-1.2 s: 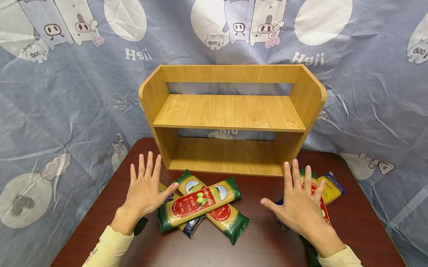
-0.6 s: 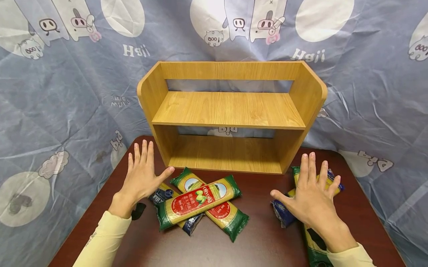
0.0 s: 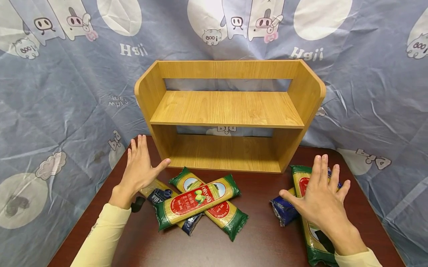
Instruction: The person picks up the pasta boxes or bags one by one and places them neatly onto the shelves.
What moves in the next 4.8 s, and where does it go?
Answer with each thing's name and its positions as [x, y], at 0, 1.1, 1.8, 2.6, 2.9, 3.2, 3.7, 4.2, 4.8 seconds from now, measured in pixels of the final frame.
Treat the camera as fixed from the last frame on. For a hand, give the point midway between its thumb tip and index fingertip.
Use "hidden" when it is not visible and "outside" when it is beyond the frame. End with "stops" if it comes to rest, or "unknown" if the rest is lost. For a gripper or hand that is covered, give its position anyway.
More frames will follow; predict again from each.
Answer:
left hand: [160, 147] [154, 132] [158, 124] stops
right hand: [305, 175] [322, 187] [325, 201] [319, 211] [319, 214] [314, 222] [318, 223] stops

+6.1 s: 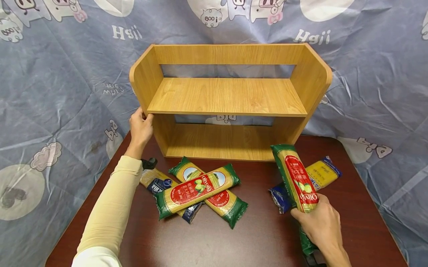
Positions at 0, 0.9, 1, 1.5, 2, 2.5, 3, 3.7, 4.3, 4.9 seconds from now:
green and red spaghetti bag: [304, 193] [289, 170] [289, 168] [285, 160] [280, 156] [273, 151] [270, 149] [267, 150] stops
right hand: [310, 204] [294, 182] [294, 179] [289, 171] [284, 167] [278, 160] [274, 158] [270, 160] stops

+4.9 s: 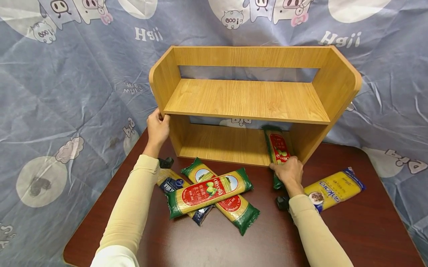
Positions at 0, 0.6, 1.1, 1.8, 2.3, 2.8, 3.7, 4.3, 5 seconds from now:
right hand: [285, 163] [286, 161] [288, 158] [293, 159] [290, 160] [269, 164] [245, 169] [233, 172] [223, 180]

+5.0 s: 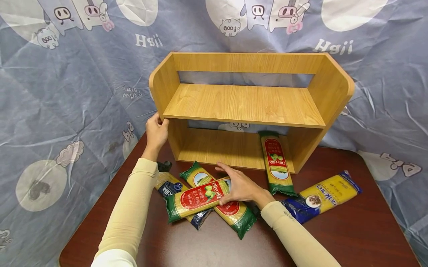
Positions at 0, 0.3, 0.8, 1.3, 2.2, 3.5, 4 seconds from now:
green and red spaghetti bag: [208, 195] [208, 195] [208, 195] [208, 192] [209, 188] [216, 182] [222, 175]
right hand: [222, 183] [221, 186] [221, 189] [221, 191] [224, 190] [231, 185] [236, 179]

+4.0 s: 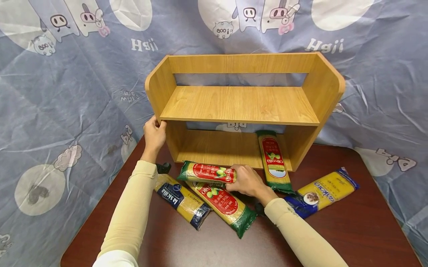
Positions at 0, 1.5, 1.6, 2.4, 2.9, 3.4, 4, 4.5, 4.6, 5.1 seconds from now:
green and red spaghetti bag: [219, 175] [242, 155] [243, 154] [243, 153] [243, 153] [243, 154] [242, 153] [240, 154] stops
right hand: [234, 178] [249, 164] [251, 164] [249, 165] [249, 164] [248, 165] [246, 162] [244, 163] [245, 163] [247, 157]

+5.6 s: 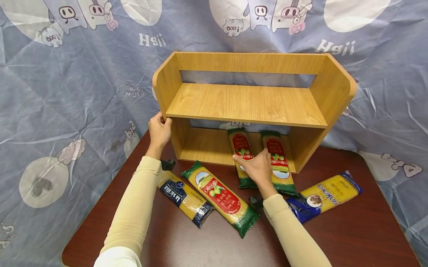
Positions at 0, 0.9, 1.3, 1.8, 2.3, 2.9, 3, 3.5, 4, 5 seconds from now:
right hand: [256, 150] [258, 150] [259, 152] [258, 155] [251, 167] [241, 181] [240, 182] [236, 187] [234, 190] [229, 200]

